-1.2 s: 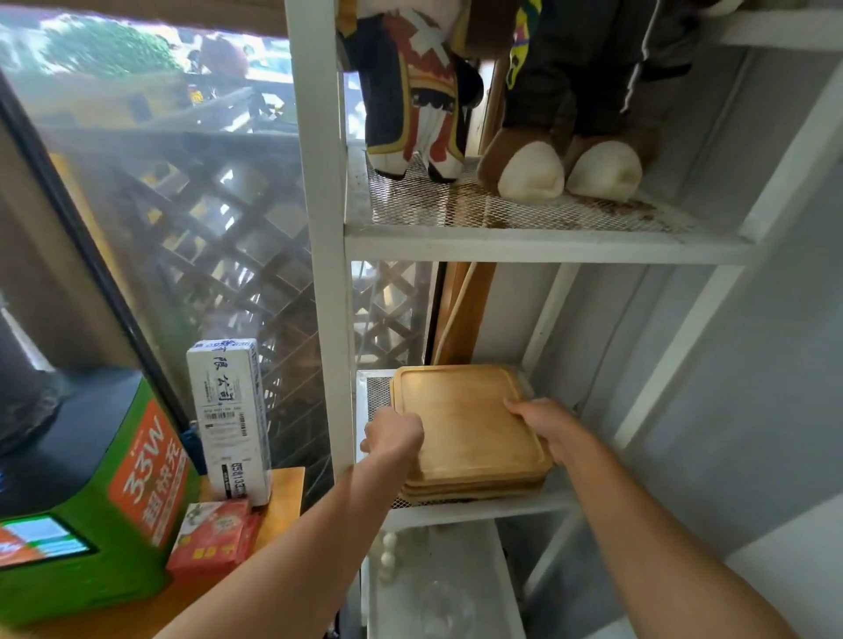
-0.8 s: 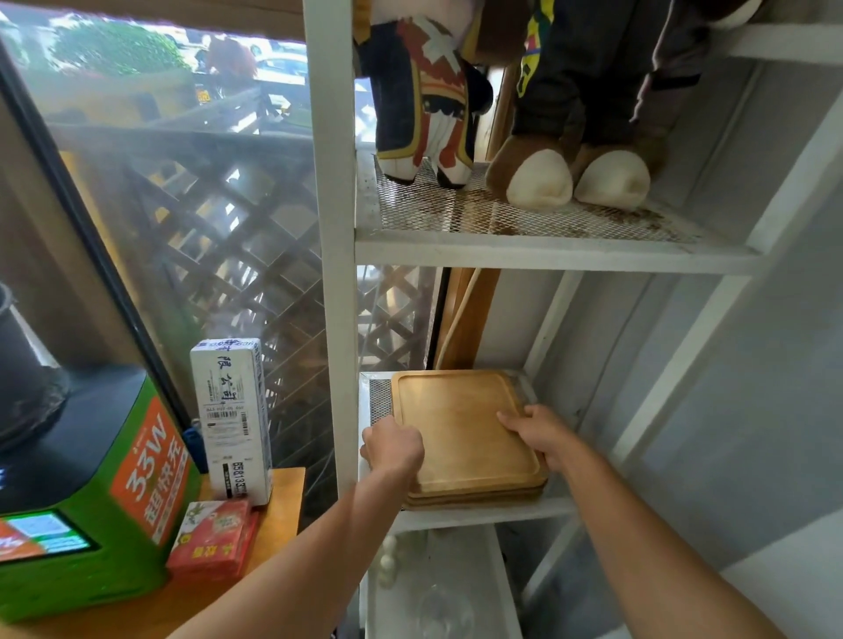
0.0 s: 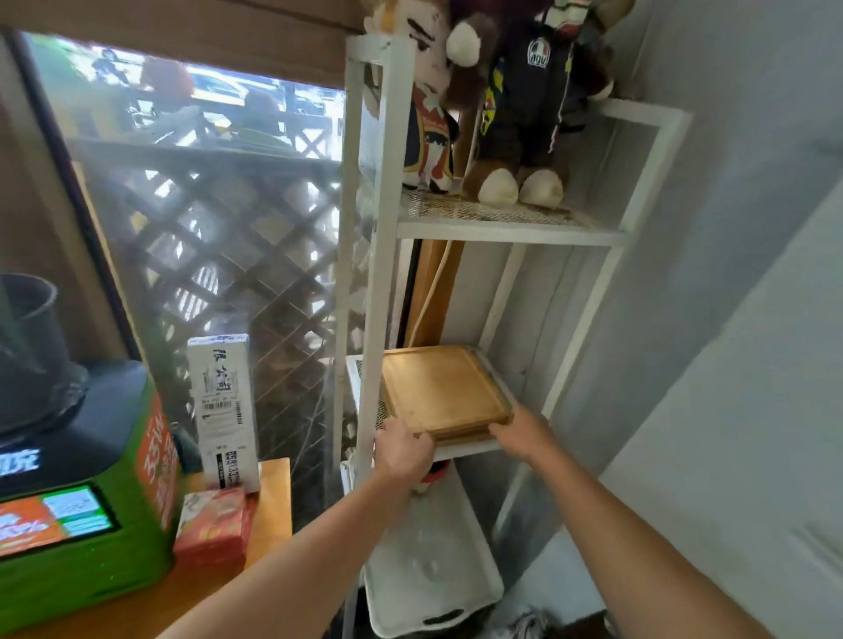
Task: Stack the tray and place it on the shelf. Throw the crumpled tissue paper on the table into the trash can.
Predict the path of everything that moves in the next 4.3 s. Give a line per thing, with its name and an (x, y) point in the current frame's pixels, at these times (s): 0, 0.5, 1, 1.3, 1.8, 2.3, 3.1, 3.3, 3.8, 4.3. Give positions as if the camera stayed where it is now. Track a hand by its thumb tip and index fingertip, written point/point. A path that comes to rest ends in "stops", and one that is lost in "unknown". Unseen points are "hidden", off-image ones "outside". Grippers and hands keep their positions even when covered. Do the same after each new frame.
left hand: (418, 435)/(408, 431) outside outside outside outside outside outside outside outside outside
right hand: (488, 424)/(496, 423) outside outside outside outside outside outside outside outside outside

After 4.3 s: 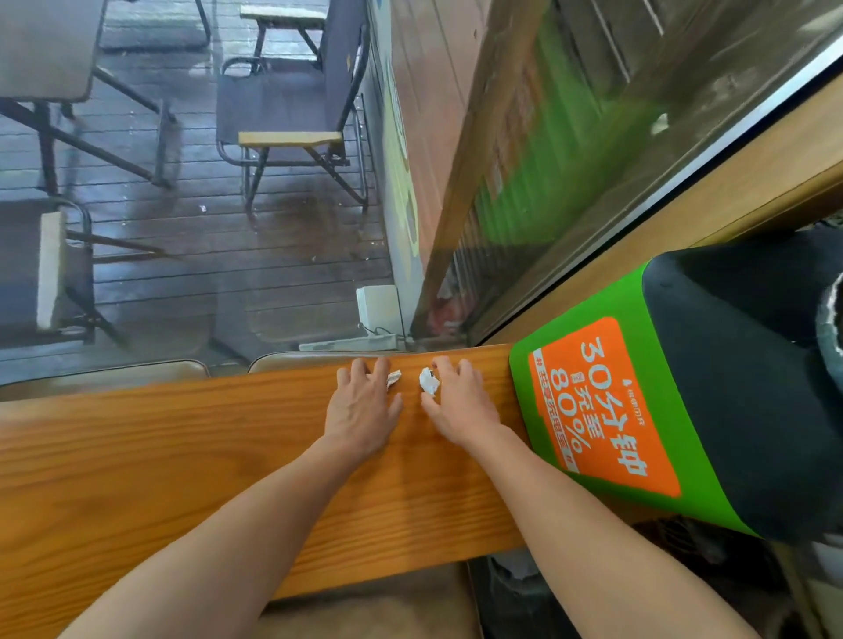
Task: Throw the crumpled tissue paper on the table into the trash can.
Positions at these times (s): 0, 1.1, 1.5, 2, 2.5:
white crumpled tissue: (428, 382) hidden hidden (636, 625) (553, 570)
left hand: (402, 388)/(386, 357) (463, 522)/(469, 524) outside (622, 627)/(621, 588) (546, 567)/(559, 537)
right hand: (423, 387)/(433, 357) (510, 538)/(498, 536) outside outside/(650, 615) (554, 581)/(567, 553)

